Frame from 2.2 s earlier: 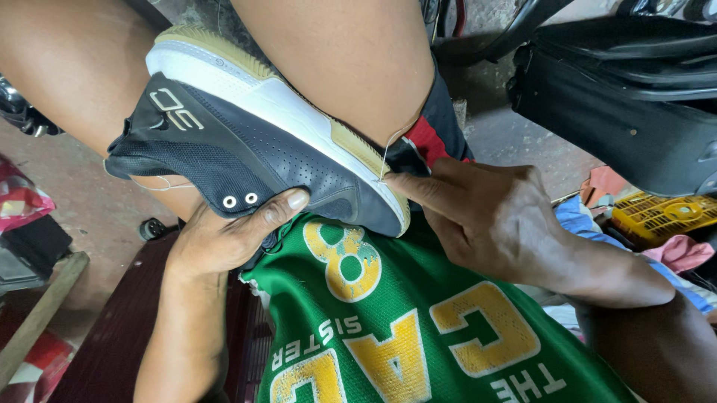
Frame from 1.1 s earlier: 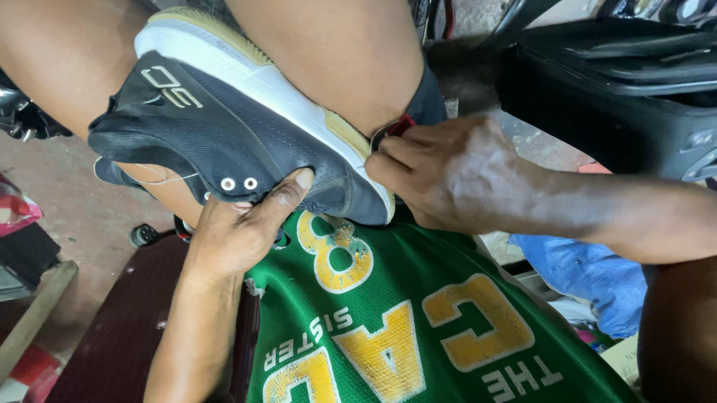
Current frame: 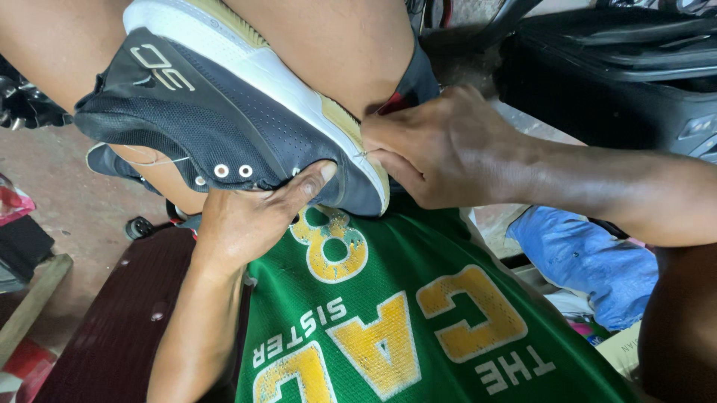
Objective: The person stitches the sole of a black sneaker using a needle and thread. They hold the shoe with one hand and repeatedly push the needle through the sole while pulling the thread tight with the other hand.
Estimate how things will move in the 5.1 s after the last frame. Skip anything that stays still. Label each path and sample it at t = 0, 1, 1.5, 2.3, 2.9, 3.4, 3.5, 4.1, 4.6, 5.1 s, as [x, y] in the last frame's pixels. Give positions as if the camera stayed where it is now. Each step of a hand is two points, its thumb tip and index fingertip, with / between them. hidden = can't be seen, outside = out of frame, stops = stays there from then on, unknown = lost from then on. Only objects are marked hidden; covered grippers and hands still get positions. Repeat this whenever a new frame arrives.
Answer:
black sneaker with white and tan sole: [230, 112] [225, 122] [237, 112] [219, 94] [234, 76] [248, 85] [249, 83] [262, 89] [250, 82] [226, 81]
brass-handled stitching awl: [370, 154] [439, 185] [464, 164] [442, 169] [490, 156] [492, 159] [494, 159] [412, 148] [418, 126] [418, 132]
white stitching thread: [363, 140] hidden hidden [385, 156] [397, 152] [407, 148] [408, 151] [406, 145] [405, 140] [391, 135]
left hand: [326, 172]/[319, 155] [330, 206]/[326, 186] [341, 184]/[322, 175] [330, 181]/[323, 162] [353, 179]/[348, 164] [365, 185]/[367, 168] [366, 182]/[360, 171] [386, 173]/[366, 166] [369, 173]/[354, 159] [348, 158]/[332, 138]
right hand: [377, 156]/[381, 150] [379, 173]/[409, 136] [389, 148]/[407, 127] [375, 148]/[411, 117] [406, 140]/[413, 115] [406, 148]/[403, 123] [410, 148]/[408, 122] [421, 134]/[418, 107] [426, 129]/[427, 113] [405, 147]/[423, 124]

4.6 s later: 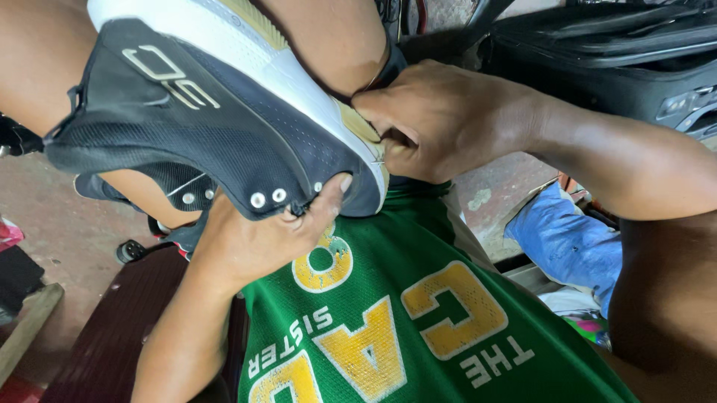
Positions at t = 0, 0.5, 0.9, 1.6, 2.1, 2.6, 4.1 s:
black sneaker with white and tan sole: [224, 110] [201, 110] [211, 105] [219, 122] [205, 104] [214, 107] [208, 121]
brass-handled stitching awl: [387, 141] [381, 147] [374, 137] [366, 134] [360, 132] [355, 139] [348, 143]
white stitching thread: [375, 154] [357, 151] [161, 210] [164, 198] [166, 188] [107, 164] hidden
left hand: [341, 187]/[327, 174] [320, 174]/[305, 156] [112, 222]/[121, 219] [222, 187]/[224, 177] [108, 172]/[132, 180] [251, 161]/[246, 130] [267, 182]/[270, 158]
right hand: [394, 143]/[393, 128] [370, 161]/[386, 139] [389, 138]/[382, 132] [379, 137]/[370, 134] [367, 138]/[372, 131] [360, 146]/[365, 137] [356, 154]/[354, 136]

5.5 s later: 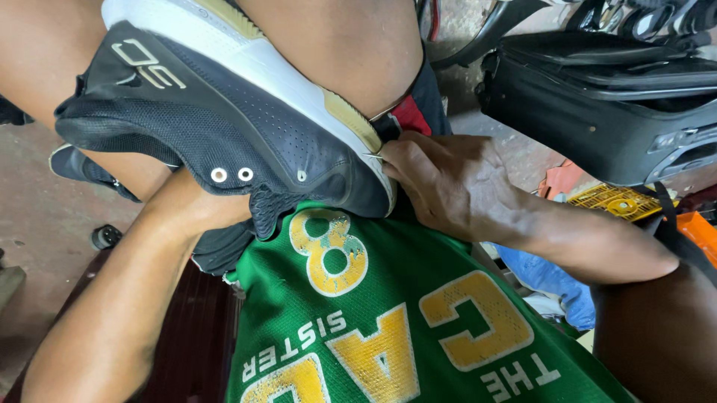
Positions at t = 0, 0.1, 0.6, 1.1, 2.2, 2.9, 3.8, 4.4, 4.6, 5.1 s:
black sneaker with white and tan sole: [230, 110] [228, 110] [246, 105] [233, 103] [254, 95] [265, 95] [217, 118] [218, 121] [218, 121] [256, 103]
brass-handled stitching awl: [381, 157] [381, 157] [385, 149] [475, 124] [487, 138] [437, 152] [470, 163] [472, 193] [492, 213] [499, 199]
white stitching thread: hidden hidden [382, 113] [398, 138] [413, 146] [420, 154] [339, 189] [347, 200] [384, 205] [416, 126]
left hand: [294, 175]/[296, 157] [294, 174]/[296, 153] [278, 171]/[284, 148] [262, 164]/[266, 138] [409, 159]/[400, 137] [386, 162]/[386, 152] [299, 192]/[318, 158] [289, 217]/[317, 177] [360, 249]/[389, 166] [427, 239]/[390, 69]
right hand: [390, 169]/[391, 155] [390, 168]/[394, 153] [397, 155]/[414, 146] [431, 135]/[485, 114] [439, 146]/[488, 134] [439, 171]/[452, 167] [442, 169]/[415, 160] [432, 204]/[426, 201] [445, 213]/[444, 207] [515, 89]/[513, 91]

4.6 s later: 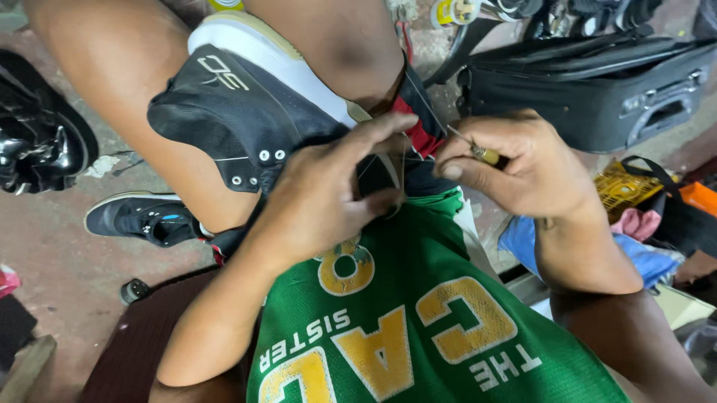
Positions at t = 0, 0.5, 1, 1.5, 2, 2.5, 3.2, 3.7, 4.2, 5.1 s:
black sneaker with white and tan sole: [269, 112] [292, 95] [317, 75] [319, 72] [309, 84] [289, 87] [296, 88] [271, 110] [286, 106] [268, 85]
brass-handled stitching awl: [484, 154] [488, 144] [491, 133] [494, 123] [423, 137] [411, 136] [418, 130] [411, 123] [464, 121] [366, 118]
white stitching thread: [398, 162] [411, 101] [412, 116] [441, 115] [224, 165] [163, 134] [214, 153] [179, 147] [407, 138] [342, 119]
left hand: [384, 202]/[397, 118] [437, 187]/[386, 52] [452, 167]/[394, 29] [336, 124]/[311, 90] [193, 171]/[182, 214] [201, 167]/[190, 153] [189, 166]/[187, 205] [115, 193]/[120, 187] [271, 174]/[281, 158] [315, 161]/[309, 136]
right hand: [447, 164]/[446, 160] [481, 66]/[480, 68] unknown

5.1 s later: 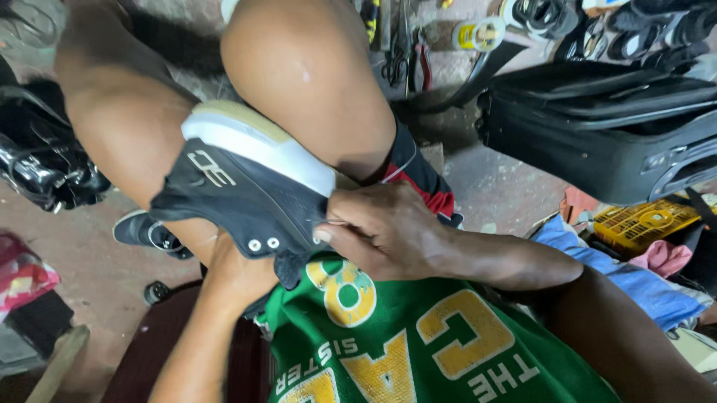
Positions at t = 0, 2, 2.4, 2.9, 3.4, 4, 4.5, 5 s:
black sneaker with white and tan sole: [255, 185] [378, 35] outside [273, 12] [276, 4] outside outside [256, 4]
thin metal tool with dark handle: hidden hidden hidden outside outside [447, 11] outside outside
left hand: [303, 237]/[299, 212] outside/[403, 4] outside [316, 34]/[309, 46] [322, 36]/[317, 48] [338, 12]/[329, 28] [320, 25]/[304, 35] [296, 28]/[276, 40]

